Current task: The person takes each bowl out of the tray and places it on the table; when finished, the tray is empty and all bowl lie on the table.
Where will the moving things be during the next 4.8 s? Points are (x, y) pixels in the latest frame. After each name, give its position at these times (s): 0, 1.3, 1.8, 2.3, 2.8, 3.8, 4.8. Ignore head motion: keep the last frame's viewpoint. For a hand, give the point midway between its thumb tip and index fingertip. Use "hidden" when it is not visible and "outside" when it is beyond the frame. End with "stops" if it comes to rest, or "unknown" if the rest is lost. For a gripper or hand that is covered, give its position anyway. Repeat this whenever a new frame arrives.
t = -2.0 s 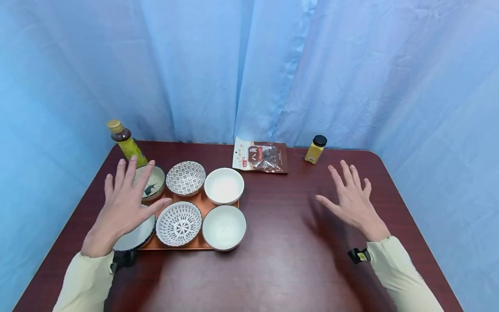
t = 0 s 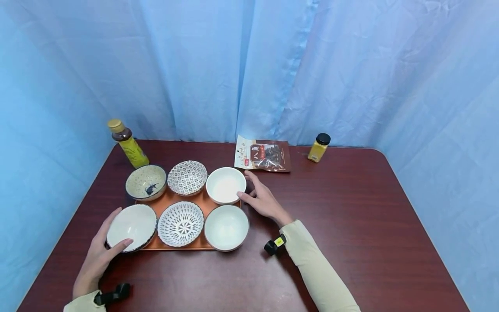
plain white bowl: (226, 185) (226, 186) (226, 186) (231, 182) (247, 180) (269, 181) (268, 180)
right hand: (246, 181) (241, 178) (242, 179) (248, 175) (263, 174) (285, 177) (287, 175)

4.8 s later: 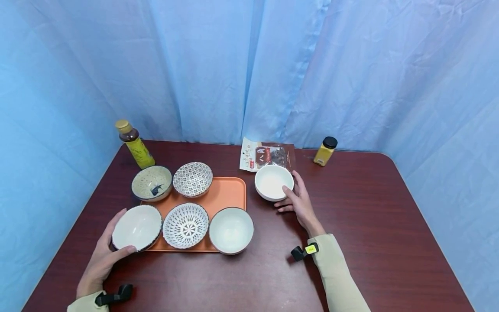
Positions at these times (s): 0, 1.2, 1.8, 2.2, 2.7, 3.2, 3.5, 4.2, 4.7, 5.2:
white bowl with thin dark rim: (232, 231) (232, 231) (232, 231) (232, 231) (232, 230) (232, 230) (232, 231) (250, 221) (275, 217) (298, 208)
right hand: (293, 178) (303, 188) (272, 207) (257, 216) (247, 221) (246, 221) (248, 221) (267, 213) (292, 212) (316, 203)

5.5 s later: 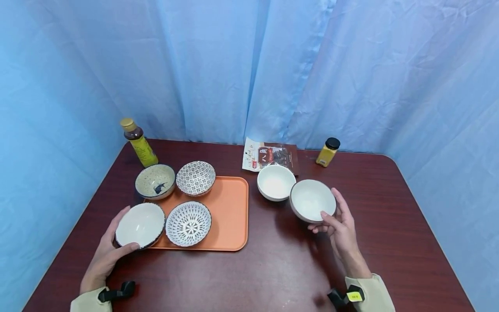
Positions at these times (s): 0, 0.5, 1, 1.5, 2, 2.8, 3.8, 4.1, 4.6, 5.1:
white bowl with thin dark rim: (313, 201) (319, 191) (317, 188) stops
right hand: (330, 198) (336, 190) (333, 187) (332, 187) (332, 185) (349, 178) (283, 167) (263, 167) (241, 171) (227, 172)

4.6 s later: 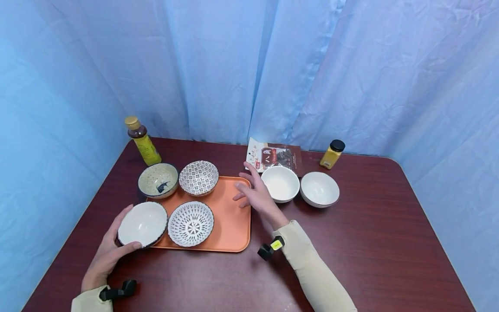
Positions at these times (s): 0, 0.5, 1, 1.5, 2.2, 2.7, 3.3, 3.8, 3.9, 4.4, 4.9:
lattice-patterned bowl: (199, 178) (199, 178) (199, 178) (199, 178) (199, 178) (200, 178) (207, 175) (217, 171) (219, 171) (231, 172) (252, 173)
right hand: (244, 171) (231, 172) (220, 173) (216, 173) (213, 173) (215, 172) (222, 170) (233, 167) (235, 167) (248, 169) (267, 169)

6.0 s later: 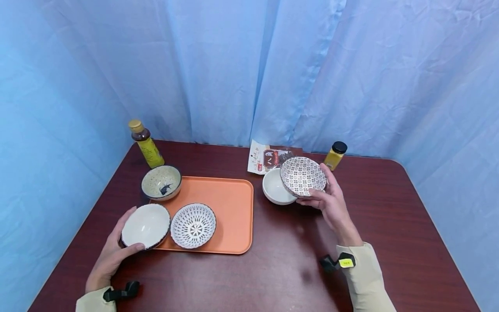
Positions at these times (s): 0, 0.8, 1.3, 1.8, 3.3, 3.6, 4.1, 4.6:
lattice-patterned bowl: (302, 177) (340, 182) (362, 188) (369, 192) (364, 197) stops
right hand: (319, 176) (356, 181) (377, 187) (386, 191) (380, 198) (390, 199) (410, 198) (399, 192)

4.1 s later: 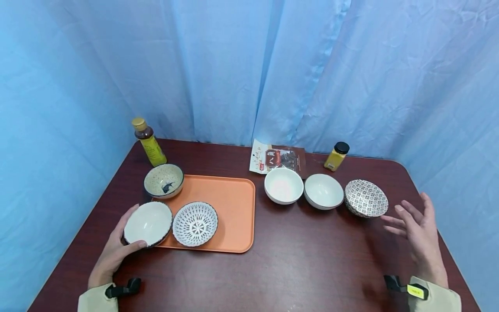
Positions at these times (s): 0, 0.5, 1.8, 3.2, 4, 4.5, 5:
right hand: (412, 199) (401, 193) (283, 194) (222, 209) (210, 216) stops

